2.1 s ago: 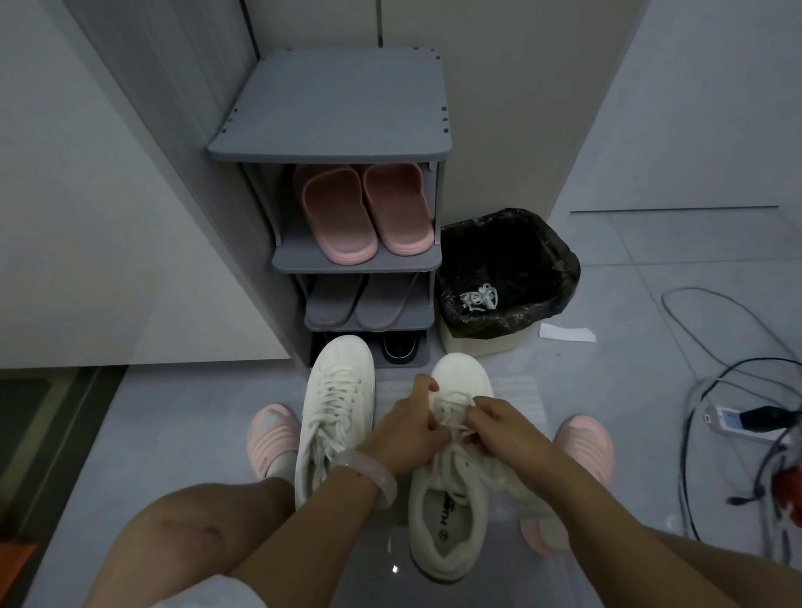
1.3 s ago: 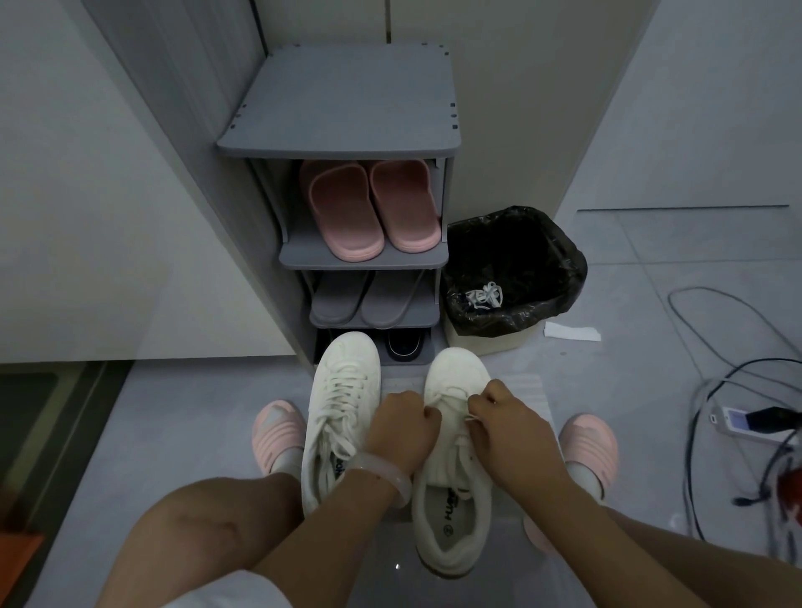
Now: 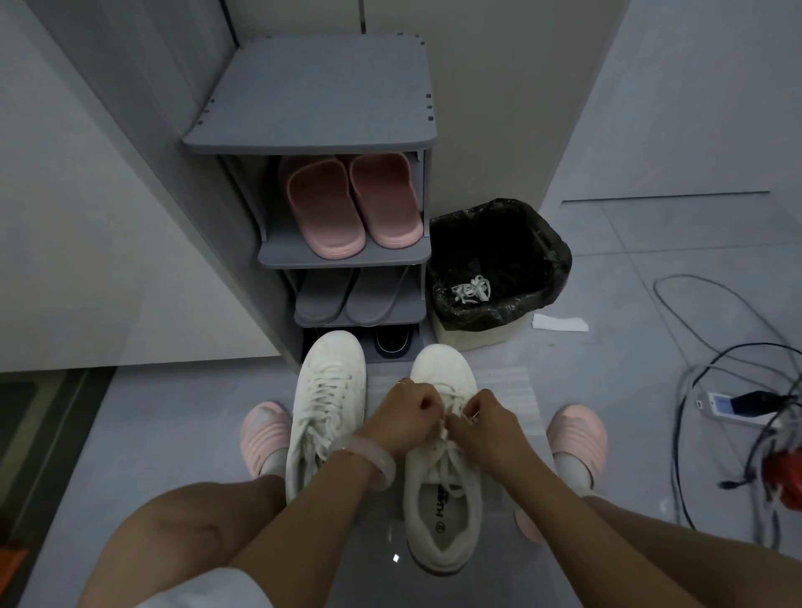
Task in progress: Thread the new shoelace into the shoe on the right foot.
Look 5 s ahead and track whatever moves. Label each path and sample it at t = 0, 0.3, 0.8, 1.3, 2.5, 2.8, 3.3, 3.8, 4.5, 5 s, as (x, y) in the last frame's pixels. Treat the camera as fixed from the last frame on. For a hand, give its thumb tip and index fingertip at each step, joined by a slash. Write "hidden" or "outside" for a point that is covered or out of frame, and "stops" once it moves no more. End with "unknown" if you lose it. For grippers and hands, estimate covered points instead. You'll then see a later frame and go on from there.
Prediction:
new white shoelace: (446, 426) (444, 428) (444, 426) (445, 356) (445, 403) (453, 444) (498, 191) (455, 324) (442, 418) (455, 405)
left hand: (437, 402)/(440, 417) (430, 405)/(446, 386) (401, 399)/(419, 388) (461, 288)/(481, 299) outside unknown
right hand: (446, 412)/(462, 410) (458, 419)/(443, 373) (470, 402)/(457, 371) (499, 270)/(506, 238) outside unknown

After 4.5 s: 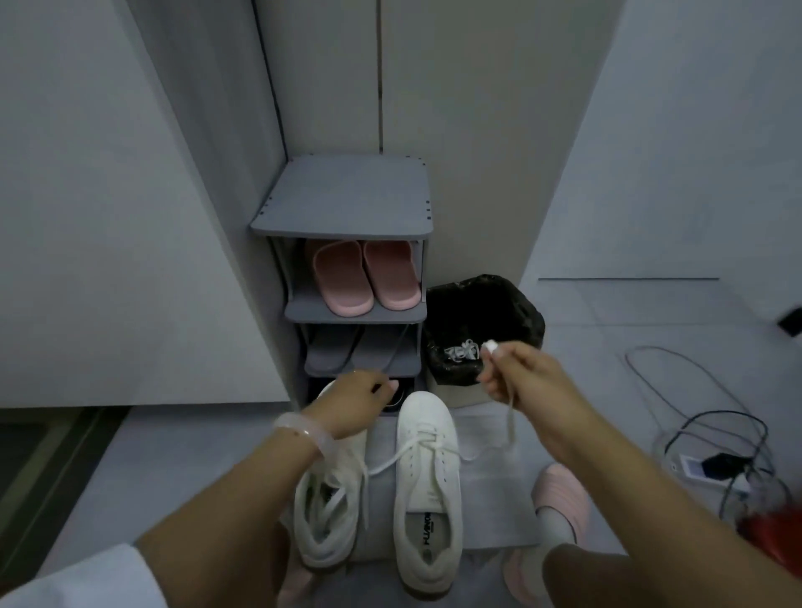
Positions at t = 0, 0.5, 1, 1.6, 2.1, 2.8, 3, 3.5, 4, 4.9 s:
new white shoelace: (432, 441) (443, 434) (481, 339) (436, 425) (435, 425) (443, 432) (439, 430) (425, 427) (431, 430) (418, 431)
left hand: (398, 378)/(392, 390) (446, 401)/(444, 422) (430, 414)/(423, 430) (431, 439)/(440, 443) (441, 441)/(448, 437) (427, 432)/(435, 432) (422, 429)/(434, 439) (422, 417)/(425, 424) (431, 425)/(435, 434) (419, 418)/(417, 428)
right hand: (491, 349)/(475, 359) (445, 375)/(427, 391) (597, 211)/(567, 214) (455, 438)/(453, 442) (452, 433)/(446, 431) (432, 435)/(436, 432) (433, 448)/(431, 423) (428, 452)/(434, 422) (432, 459)/(435, 418) (431, 460)/(434, 419)

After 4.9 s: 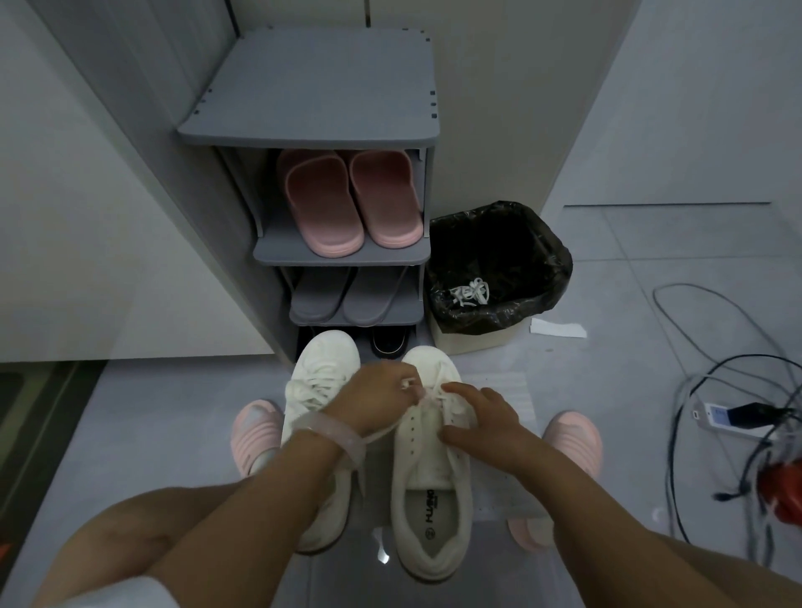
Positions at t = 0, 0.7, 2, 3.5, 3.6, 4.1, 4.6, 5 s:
new white shoelace: (420, 399) (403, 411) (398, 397) (409, 404) (408, 403) (410, 407) (408, 407) (403, 410)
left hand: (420, 384)/(419, 394) (369, 400)/(371, 409) (385, 391)/(378, 413) (408, 390)/(384, 416) (399, 376)/(365, 402) (380, 385)/(353, 411) (381, 387)/(356, 414) (362, 396)/(343, 423)
right hand: (435, 429)/(439, 380) (436, 431)/(460, 365) (437, 419)/(446, 369) (459, 396)/(461, 391) (452, 403)/(459, 400) (452, 402)/(448, 389) (460, 396)/(461, 397) (461, 404)/(457, 403)

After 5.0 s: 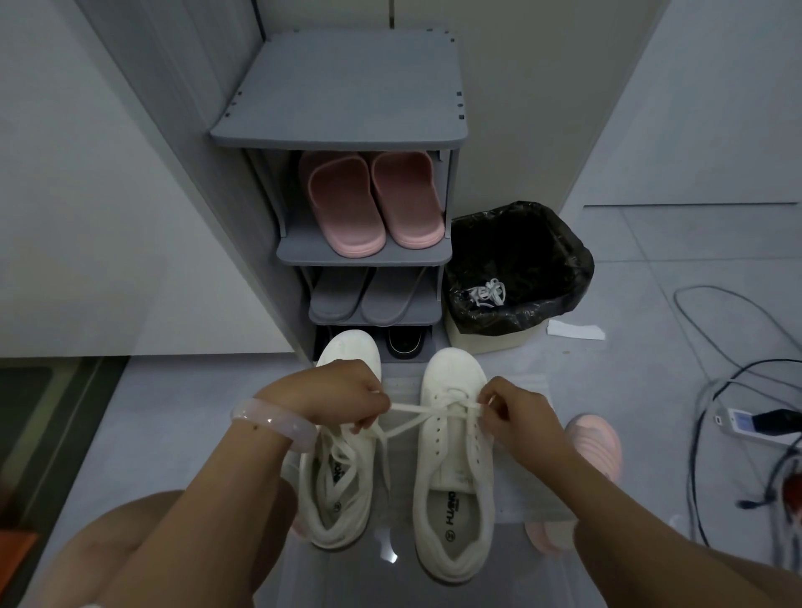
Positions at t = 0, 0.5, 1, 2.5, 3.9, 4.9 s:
new white shoelace: (426, 410) (429, 410) (425, 412) (417, 396) (453, 355) (429, 376)
left hand: (386, 396)/(369, 422) (385, 392)/(367, 419) (385, 399)/(368, 426) (380, 364)/(371, 401) (483, 349)/(504, 298) (411, 341)/(420, 341)
right hand: (483, 405)/(479, 404) (464, 413)/(474, 424) (482, 398)/(475, 392) (434, 442)/(446, 396) (443, 433)/(453, 413) (431, 404)/(415, 396)

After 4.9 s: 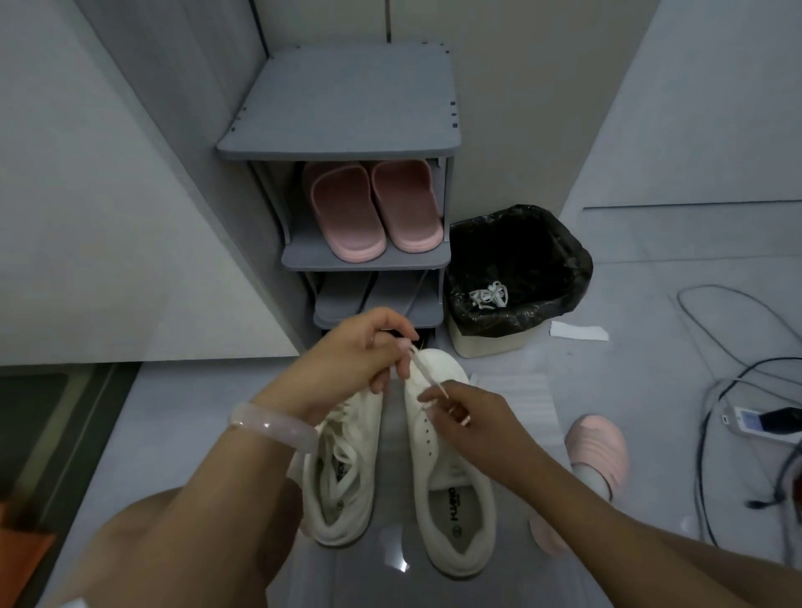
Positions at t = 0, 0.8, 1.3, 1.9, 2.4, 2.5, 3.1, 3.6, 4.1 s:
new white shoelace: (427, 375) (436, 373) (428, 394) (437, 397) (430, 396) (432, 401) (466, 407) (450, 402) (453, 396)
left hand: (409, 340)/(418, 340) (443, 363)/(450, 379) (404, 393)/(408, 392) (414, 395)/(428, 395) (436, 401)/(416, 410) (440, 407)/(415, 389) (436, 431)/(418, 434) (436, 427)/(421, 420) (435, 427)/(428, 374)
right hand: (430, 402)/(415, 395) (420, 376)/(430, 364) (450, 397)/(438, 400) (444, 405)/(423, 395) (437, 407)/(428, 405) (443, 403)/(436, 409) (508, 377)/(503, 350) (474, 400)/(461, 393) (474, 396)/(460, 368)

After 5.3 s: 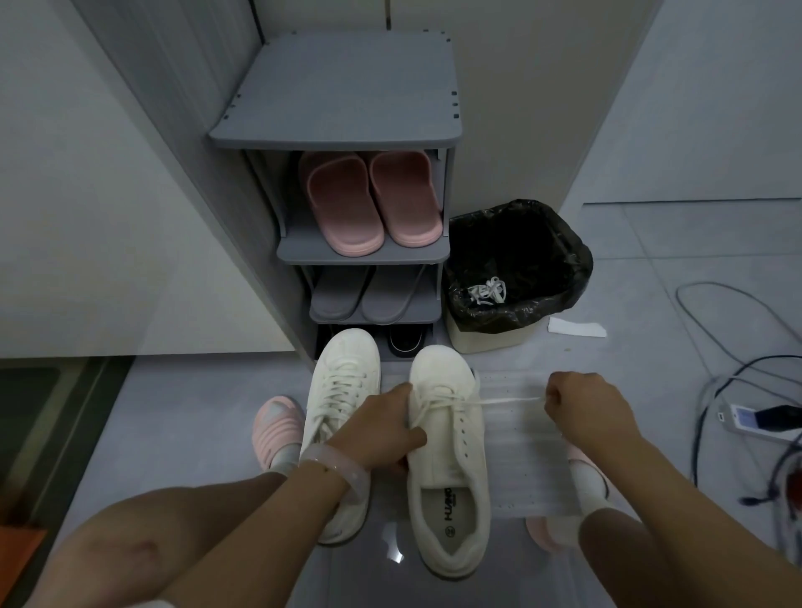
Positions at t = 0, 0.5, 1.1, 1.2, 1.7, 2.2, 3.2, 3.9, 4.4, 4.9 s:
new white shoelace: (474, 402) (482, 397) (462, 399) (462, 402) (457, 374) (447, 389) (465, 326) (439, 391) (445, 397) (446, 398)
left hand: (423, 428)/(423, 395) (437, 419)/(425, 403) (442, 388)/(433, 396) (445, 392)/(445, 383) (444, 366)/(450, 373) (335, 264)/(346, 278) (386, 328)/(395, 351) (454, 404)/(440, 423) (449, 413)/(462, 414) (458, 417)/(466, 418)
right hand: (556, 389)/(553, 396) (584, 373)/(574, 373) (484, 390)/(502, 408) (471, 408)/(484, 433) (453, 367)/(458, 386) (523, 283)/(503, 296) (663, 244)/(654, 250) (495, 374)/(485, 365) (475, 408)/(470, 410) (474, 408)/(473, 414)

